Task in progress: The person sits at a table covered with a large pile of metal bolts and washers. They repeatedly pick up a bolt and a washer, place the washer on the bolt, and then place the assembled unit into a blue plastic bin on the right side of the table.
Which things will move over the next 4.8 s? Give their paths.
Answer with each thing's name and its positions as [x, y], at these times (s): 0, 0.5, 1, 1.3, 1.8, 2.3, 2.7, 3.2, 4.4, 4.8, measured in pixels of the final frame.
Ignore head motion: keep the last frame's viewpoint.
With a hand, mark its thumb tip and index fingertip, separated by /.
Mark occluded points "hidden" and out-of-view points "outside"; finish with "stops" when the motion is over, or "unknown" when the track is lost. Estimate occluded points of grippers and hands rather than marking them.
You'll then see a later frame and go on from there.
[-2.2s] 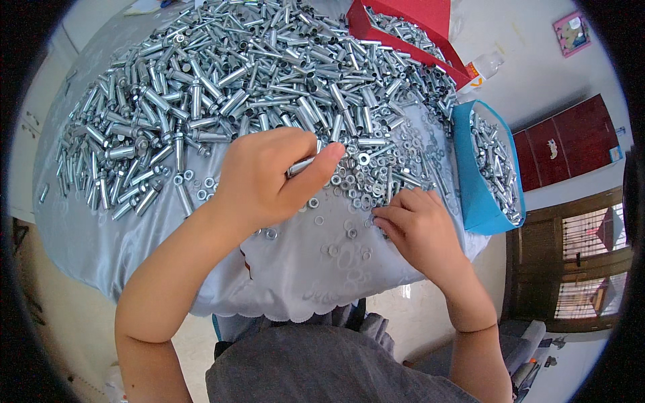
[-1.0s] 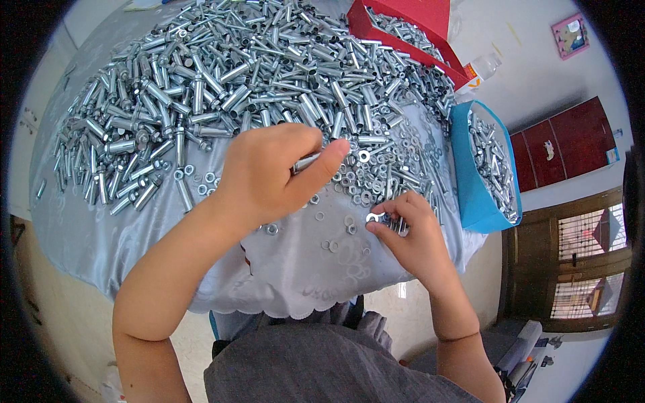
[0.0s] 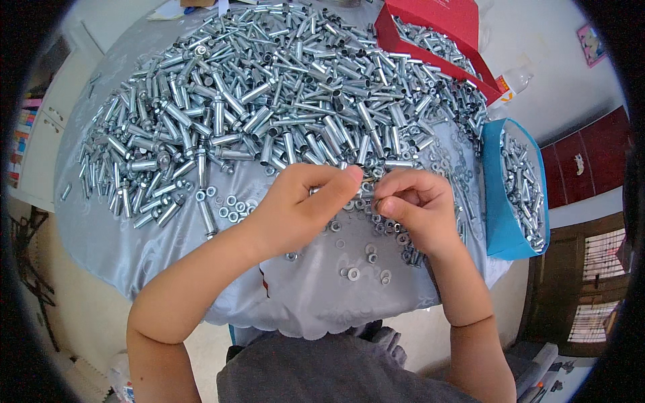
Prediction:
steel sleeve anchor bolt: [331, 189] [340, 205] [343, 197] [336, 180] [323, 175] [328, 189] [338, 198] [343, 215] [335, 207] [336, 215]
flat steel washer: [376, 204] [376, 209] [365, 198] [354, 179] [342, 173] [354, 189] [360, 200] [362, 219] [361, 207] [367, 215]
steel hex nut: hidden hidden hidden [374, 206] [373, 206] [379, 202] [385, 201] [389, 220] [380, 206] [382, 214]
left hand: [358, 175]/[328, 214] [361, 188]/[332, 222] [360, 176]/[333, 219] [348, 152]/[317, 205] [336, 147]/[312, 199] [352, 168]/[334, 208] [355, 180]/[325, 221] [355, 191]/[341, 232] [358, 195]/[349, 201] [362, 208]/[355, 210]
right hand: [380, 207]/[379, 190] [380, 207]/[376, 192] [370, 211]/[375, 192] [390, 252]/[385, 234] [385, 216]/[385, 204] [380, 216]/[383, 198] [383, 204]/[379, 187] [384, 223]/[372, 209] [369, 219]/[376, 200] [369, 231]/[370, 209]

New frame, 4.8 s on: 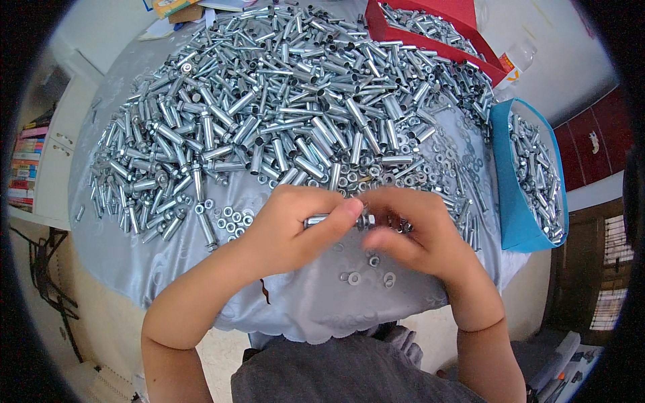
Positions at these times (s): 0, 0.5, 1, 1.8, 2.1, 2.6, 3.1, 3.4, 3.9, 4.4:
steel sleeve anchor bolt: [328, 221] [328, 223] [332, 227] [333, 226] [336, 236] [326, 231] [349, 236] [353, 239] [346, 232] [351, 230]
flat steel washer: [361, 220] [363, 225] hidden hidden hidden [361, 237] [373, 237] [374, 240] [370, 232] hidden
steel hex nut: [370, 220] [371, 225] [368, 232] [369, 227] [373, 239] [368, 237] [378, 237] [379, 239] [377, 231] hidden
left hand: [353, 213]/[349, 214] [354, 220]/[347, 224] [358, 231]/[342, 232] [360, 229]/[338, 231] [363, 240]/[340, 238] [357, 241]/[334, 237] [367, 264]/[344, 234] [364, 271]/[345, 237] [364, 270]/[337, 234] [363, 260]/[338, 231]
right hand: [363, 236]/[364, 212] [365, 239]/[365, 211] [364, 247]/[365, 224] [362, 247]/[364, 223] [366, 256]/[366, 225] [364, 253]/[360, 228] [372, 247]/[368, 236] [370, 246]/[371, 239] [380, 235]/[377, 233] [371, 225]/[370, 236]

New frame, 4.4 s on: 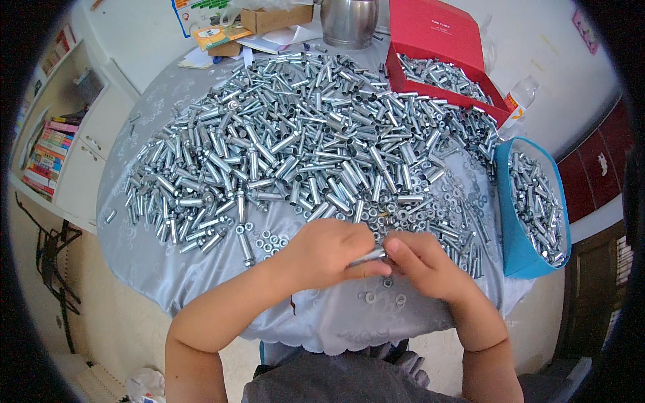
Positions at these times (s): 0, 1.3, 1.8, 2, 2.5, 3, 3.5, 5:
steel sleeve anchor bolt: [369, 257] hidden [240, 249] stops
hollow steel sleeve: hidden hidden [357, 209] [362, 215] [340, 223] [363, 215] [368, 217] [360, 204]
threaded steel bolt: hidden hidden hidden hidden hidden hidden [447, 200] [389, 212]
left hand: [379, 279]/[360, 254] [345, 191]/[332, 188] [356, 222]/[347, 212] [358, 226]/[351, 215] [348, 217]/[339, 231] [362, 226]/[364, 217] [367, 233]/[369, 212] [363, 215]/[361, 200]
right hand: [387, 249]/[386, 260] [432, 185]/[433, 212] [461, 165]/[457, 185] [474, 162]/[469, 182] [472, 174]/[476, 181] [465, 220]/[470, 214] [443, 202]/[442, 192] [410, 207]/[405, 200]

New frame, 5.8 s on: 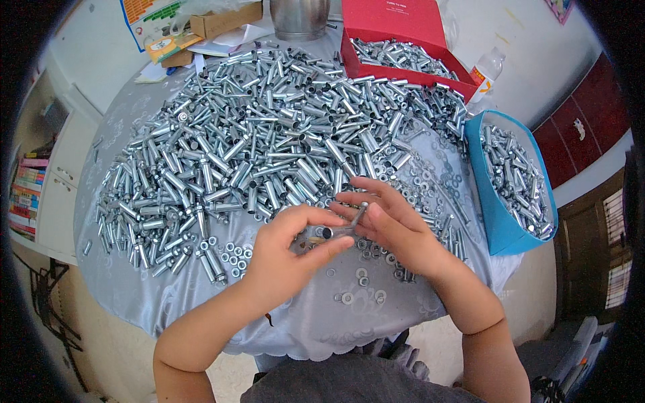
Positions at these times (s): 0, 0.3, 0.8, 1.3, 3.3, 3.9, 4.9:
hollow steel sleeve: [322, 233] [330, 241] [357, 248] [348, 240] [305, 229] [317, 239] [316, 242]
threaded steel bolt: [359, 215] [351, 231] [375, 250] [355, 238] [318, 228] [333, 239] [330, 242]
flat steel washer: hidden hidden hidden hidden [370, 207] [353, 237] [341, 241]
left hand: [344, 243]/[336, 225] [343, 251]/[342, 226] [344, 258]/[352, 236] [337, 244]/[333, 237] [298, 211]/[305, 236] [325, 221]/[316, 252] [330, 224]/[331, 245]
right hand: [370, 207]/[356, 181] [362, 247]/[339, 202] [357, 270]/[329, 206] [358, 226]/[357, 248] [381, 212]/[383, 200] [360, 239]/[361, 227] [352, 248]/[349, 236]

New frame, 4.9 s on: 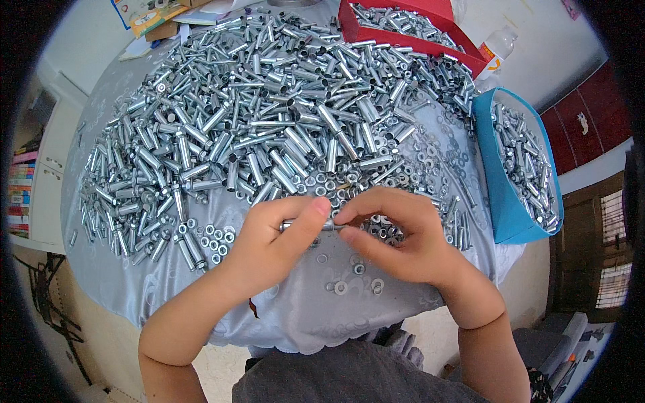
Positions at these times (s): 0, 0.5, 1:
hollow steel sleeve: [306, 225] [290, 205] [295, 211]
threaded steel bolt: [322, 226] [309, 203] [314, 208]
flat steel washer: [336, 225] [310, 202] [317, 207]
left hand: [323, 205]/[323, 228] [289, 180]/[289, 226] [300, 188]/[300, 225]

